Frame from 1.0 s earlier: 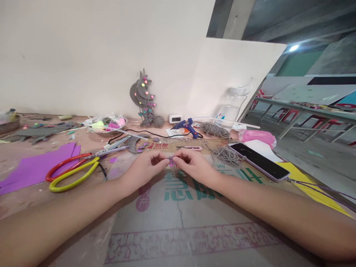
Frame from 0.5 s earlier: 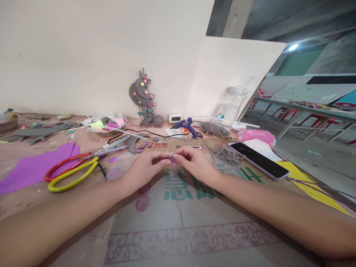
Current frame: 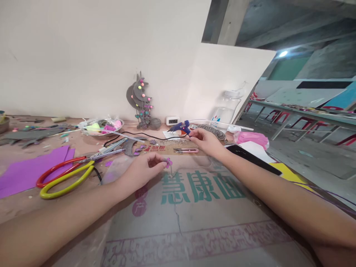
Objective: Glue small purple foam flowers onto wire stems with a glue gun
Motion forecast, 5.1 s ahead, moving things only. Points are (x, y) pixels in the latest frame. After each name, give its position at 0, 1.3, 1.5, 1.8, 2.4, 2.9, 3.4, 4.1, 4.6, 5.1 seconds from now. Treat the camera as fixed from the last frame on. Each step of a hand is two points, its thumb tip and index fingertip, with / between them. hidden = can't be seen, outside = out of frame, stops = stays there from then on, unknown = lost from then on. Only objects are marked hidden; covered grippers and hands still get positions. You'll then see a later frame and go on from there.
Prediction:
blue hot glue gun: (182, 127) (195, 141) (199, 153) (196, 158) (192, 162) stops
right hand: (190, 139)/(190, 137) (191, 149)/(191, 150) (192, 159)/(190, 159) (189, 164)/(190, 162) (186, 168)/(190, 167) unknown

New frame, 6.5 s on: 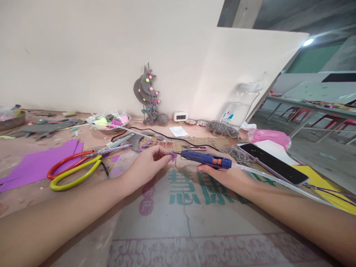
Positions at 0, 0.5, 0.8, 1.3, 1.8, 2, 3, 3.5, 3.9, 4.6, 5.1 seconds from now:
blue hot glue gun: (206, 159) (207, 159) (206, 160) (222, 132) (193, 115) (190, 122) (193, 124) stops
left hand: (171, 156)/(169, 160) (171, 156)/(169, 159) (171, 155)/(168, 159) (172, 155)/(169, 158) (171, 155)/(168, 158) (172, 155)/(169, 158) (170, 153)/(169, 156) (172, 155)/(169, 159) (175, 157)/(172, 160) (176, 154)/(177, 162) (176, 160)/(175, 170)
right hand: (198, 165)/(195, 157) (198, 164)/(195, 157) (198, 165)/(195, 157) (215, 140)/(210, 150) (190, 122)/(193, 122) (188, 126)/(191, 128) (173, 158)/(180, 154) (182, 155)/(180, 155) (180, 159)/(177, 160) (180, 162)/(177, 162) (181, 157)/(179, 159)

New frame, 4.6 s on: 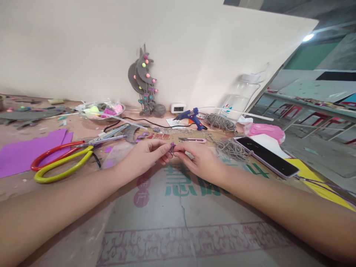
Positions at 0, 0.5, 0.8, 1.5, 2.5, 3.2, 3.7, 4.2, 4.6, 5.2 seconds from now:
left hand: (173, 146)/(174, 154) (174, 152)/(172, 161) (174, 151)/(175, 160) (173, 153)/(179, 155) (172, 148)/(175, 157) (174, 152)/(179, 161) (173, 149)/(179, 154) (172, 151)/(175, 139) (171, 148)/(173, 150) (168, 145)/(170, 149)
right hand: (177, 154)/(174, 153) (178, 149)/(176, 151) (176, 146)/(177, 148) (174, 147)/(175, 152) (178, 146)/(175, 141) (177, 145)/(177, 147) (176, 147)/(174, 146) (177, 147)/(179, 150) (177, 148)/(179, 151) (200, 128)/(188, 129)

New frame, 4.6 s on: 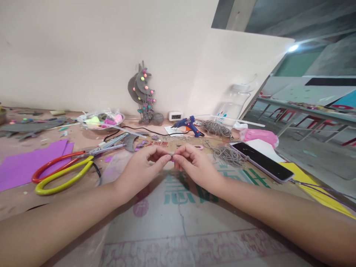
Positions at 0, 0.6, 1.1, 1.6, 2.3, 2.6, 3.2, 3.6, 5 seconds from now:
right hand: (175, 156)/(177, 159) (195, 137)/(184, 138) (186, 142)/(187, 146) (174, 156)/(173, 160) (174, 157)/(176, 161) (175, 158)/(178, 159) (182, 166)/(174, 156) (182, 165)/(171, 159) (179, 159)/(178, 161)

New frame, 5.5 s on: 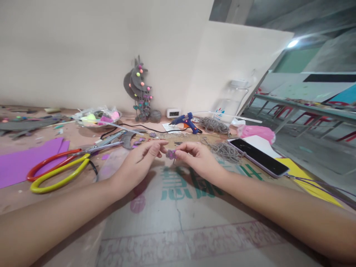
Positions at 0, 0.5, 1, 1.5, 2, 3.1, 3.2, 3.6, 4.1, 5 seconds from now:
blue hot glue gun: (186, 119) (186, 119) (186, 119) (186, 119) (186, 119) (185, 120) (184, 120) (191, 109) (206, 145) (200, 157)
left hand: (160, 146)/(168, 144) (166, 155)/(166, 159) (164, 156)/(161, 162) (166, 155)/(162, 162) (165, 156)/(164, 162) (165, 156)/(163, 163) (165, 156)/(164, 162) (164, 154)/(162, 161) (159, 155)/(157, 160) (160, 158)/(159, 162)
right hand: (176, 152)/(175, 155) (180, 145)/(175, 152) (174, 154)/(175, 160) (191, 133)/(196, 134) (191, 134)/(193, 134) (187, 125)/(190, 123) (183, 126)/(187, 125) (189, 117)/(192, 122) (198, 153)/(198, 158) (191, 164)/(194, 166)

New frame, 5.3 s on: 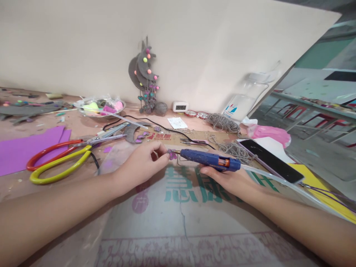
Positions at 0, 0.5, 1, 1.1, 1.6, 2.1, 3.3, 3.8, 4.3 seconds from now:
purple foam flower on a stem: (172, 155) (173, 155) (173, 155) (173, 155) (171, 154) (173, 153) (174, 154) (174, 152) (175, 148)
blue hot glue gun: (210, 160) (210, 160) (210, 160) (210, 160) (209, 164) (229, 114) (195, 113) stops
pink thread snips: (194, 142) (194, 142) (194, 142) (194, 142) (194, 142) (194, 142) (191, 141) (196, 133) (197, 129)
left hand: (166, 156)/(165, 161) (166, 156)/(165, 161) (166, 157)/(165, 161) (166, 157)/(165, 161) (166, 155)/(164, 159) (170, 155)/(166, 161) (172, 153)/(166, 161) (171, 153)/(168, 159) (171, 150)/(170, 155)
right hand: (200, 167)/(204, 168) (201, 167)/(204, 169) (200, 166)/(204, 168) (200, 167)/(206, 169) (198, 171)/(205, 171) (219, 121)/(210, 130) (196, 140)/(193, 132) (200, 138)/(198, 139) (197, 135)/(193, 139)

